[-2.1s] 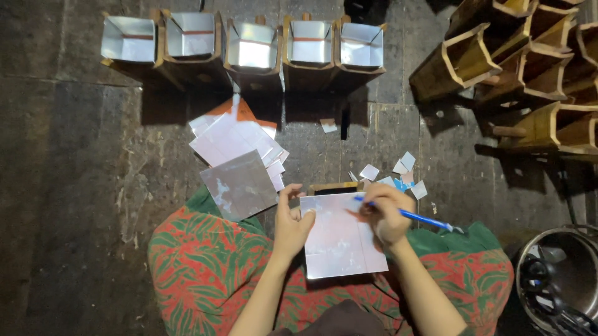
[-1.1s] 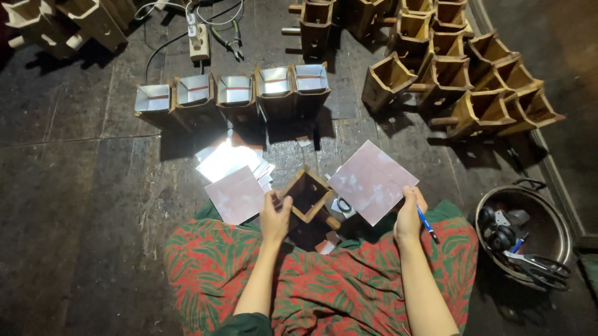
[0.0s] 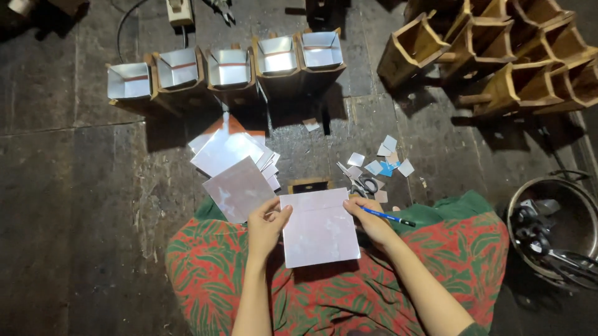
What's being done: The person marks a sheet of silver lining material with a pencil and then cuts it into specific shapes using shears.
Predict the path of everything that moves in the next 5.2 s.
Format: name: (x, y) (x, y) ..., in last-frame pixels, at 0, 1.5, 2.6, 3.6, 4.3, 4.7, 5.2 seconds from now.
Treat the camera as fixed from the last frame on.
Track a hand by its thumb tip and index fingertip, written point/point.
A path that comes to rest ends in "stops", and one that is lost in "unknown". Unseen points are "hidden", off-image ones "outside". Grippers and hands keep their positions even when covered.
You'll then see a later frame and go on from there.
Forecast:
square silver lining sheet: (320, 228) (319, 231) (317, 232) (313, 239) (308, 237) (307, 223) (328, 203)
blue pencil: (387, 217) (372, 222) (375, 218) (333, 219) (327, 213) (375, 235) (403, 231)
wooden box holder with peg handle: (309, 188) (309, 188) (309, 188) (309, 188) (309, 188) (309, 188) (294, 212)
left hand: (289, 210)/(282, 201) (295, 213)/(292, 205) (292, 213)/(290, 206) (293, 217)/(289, 207) (289, 215)/(285, 205) (280, 206)/(279, 199) (272, 201)/(266, 191)
right hand: (341, 202)/(346, 211) (340, 197)/(339, 196) (336, 201)/(339, 204) (305, 207)/(300, 210) (299, 203)/(296, 208) (350, 218)/(346, 223) (369, 200)/(366, 204)

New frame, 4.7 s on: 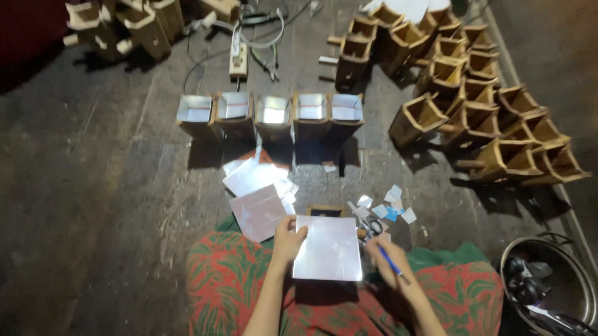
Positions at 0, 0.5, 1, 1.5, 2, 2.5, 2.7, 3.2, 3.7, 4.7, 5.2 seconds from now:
square silver lining sheet: (327, 248) (349, 231) (390, 225) (388, 224) (349, 254) stops
blue pencil: (392, 263) (417, 266) (446, 273) (453, 265) (399, 234) (396, 236) (413, 233) (401, 238) (401, 241) (371, 228) (369, 228)
wooden box holder with peg handle: (325, 212) (318, 234) (330, 234) (336, 236) (342, 211) stops
left hand: (305, 228)/(304, 222) (299, 221)/(293, 214) (325, 207)/(320, 212) (321, 232)/(311, 232) (325, 242)/(320, 230) (324, 235)/(319, 223) (324, 234)/(316, 223) (324, 235)/(316, 226) stops
right hand: (369, 245)/(366, 250) (387, 233)/(384, 236) (436, 234)/(425, 233) (433, 227)/(422, 221) (367, 215)/(365, 224) (369, 215)/(367, 225) (397, 208)/(389, 215) (371, 215)/(371, 214) (375, 220)/(373, 223) (345, 220)/(343, 217) (341, 219)/(339, 220)

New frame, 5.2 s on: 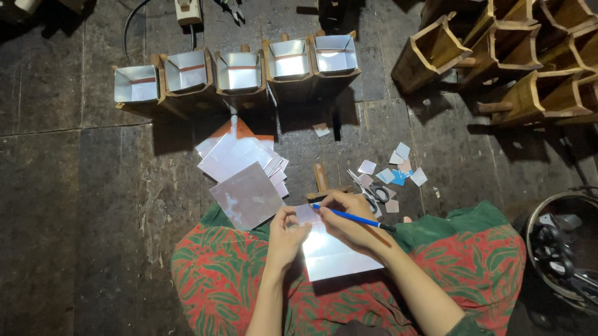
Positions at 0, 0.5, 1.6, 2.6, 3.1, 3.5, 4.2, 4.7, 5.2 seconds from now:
square silver lining sheet: (338, 241) (338, 240) (346, 167) (333, 238) (337, 248) stops
blue pencil: (354, 218) (353, 215) (436, 202) (388, 208) (395, 222) (394, 225) (393, 243) (382, 240) (381, 239)
wooden box holder with peg handle: (326, 194) (326, 194) (322, 216) (326, 210) stops
left hand: (309, 223)/(300, 214) (307, 223)/(300, 212) (304, 188)/(291, 175) (298, 219)/(295, 208) (311, 239)/(300, 218) (306, 237)/(300, 217) stops
right hand: (322, 211)/(320, 211) (318, 211)/(321, 215) (393, 174)/(394, 171) (355, 192)/(352, 191) (361, 202)/(358, 201) (360, 203)/(357, 203) (368, 207)/(367, 200) (353, 216)/(353, 216) (351, 217)/(351, 219)

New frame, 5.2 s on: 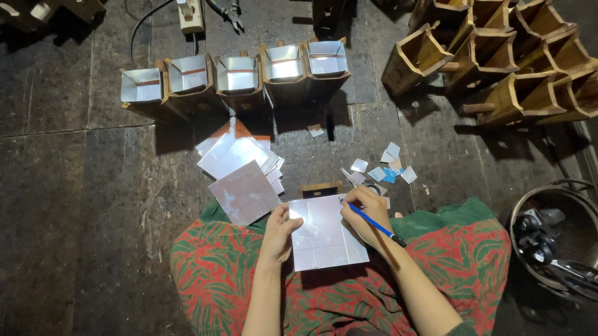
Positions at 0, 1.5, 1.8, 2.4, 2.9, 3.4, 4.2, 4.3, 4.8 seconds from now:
square silver lining sheet: (328, 232) (328, 235) (328, 236) (326, 226) (322, 211) (316, 199) (289, 191) (267, 202) (263, 226)
blue pencil: (374, 223) (329, 208) (331, 210) (368, 210) outside stops
black-handled shears: (361, 185) (361, 185) (361, 185) (361, 185) (361, 185) (364, 202) (428, 260) outside hidden
left hand: (303, 220)/(297, 206) (304, 222)/(298, 206) (304, 222)/(298, 207) (302, 213)/(297, 200) (297, 205)/(291, 191) (294, 197)/(290, 198) (318, 233)/(325, 237) (309, 241)/(325, 238) (303, 276)/(311, 260)
right hand: (344, 203)/(344, 205) (316, 206)/(315, 209) (316, 210)/(317, 212) (335, 178)/(335, 180) (377, 201)/(379, 188) (365, 187)/(360, 171) (375, 189)/(367, 167) (386, 248)/(357, 211) outside/(344, 287)

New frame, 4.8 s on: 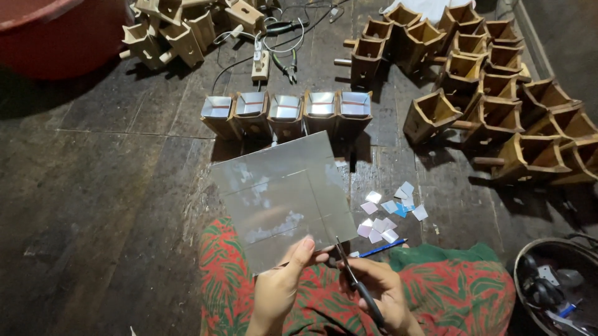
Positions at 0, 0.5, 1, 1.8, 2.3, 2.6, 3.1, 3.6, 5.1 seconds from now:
square silver lining sheet: (284, 202) (282, 202) (278, 207) (288, 208) (273, 179) (309, 193) (320, 195) (317, 197) (344, 214)
black-handled shears: (355, 278) (348, 274) (344, 271) (346, 270) (352, 296) (347, 289) (347, 287) (344, 285) (353, 275)
left hand: (308, 246)/(318, 242) (302, 245)/(314, 243) (299, 252)/(316, 256) (312, 256)/(318, 253) (262, 227)/(266, 240) (299, 241)/(283, 263) (304, 247)/(283, 270) (303, 249)/(282, 270) (326, 258)/(328, 259)
right hand: (360, 302)/(340, 264) (346, 293)/(334, 263) (350, 289)/(336, 263) (345, 287)/(332, 262) (352, 309)/(333, 287) (346, 306)/(332, 279) (346, 307)/(333, 278) (345, 305)/(332, 275) (351, 297)/(346, 272)

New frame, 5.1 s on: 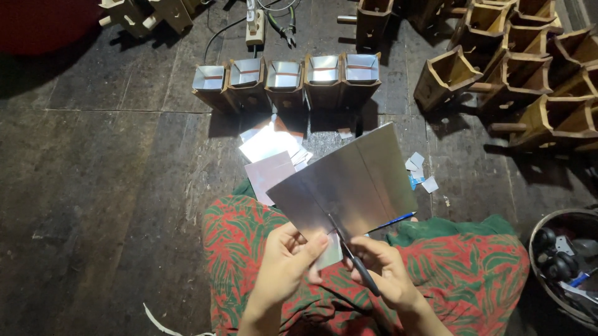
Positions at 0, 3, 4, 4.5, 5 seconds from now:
square silver lining sheet: (344, 190) (263, 174) (264, 188) (263, 190) (281, 197)
black-handled shears: (353, 257) hidden (334, 271) (335, 271) (337, 265)
left hand: (325, 238)/(327, 238) (281, 208)/(278, 205) (292, 228)/(295, 227) (293, 231)/(298, 225) (306, 236)/(309, 230)
right hand: (352, 274)/(347, 249) (440, 290)/(445, 229) (323, 290)/(316, 264) (325, 287)/(313, 268) (328, 284)/(319, 256)

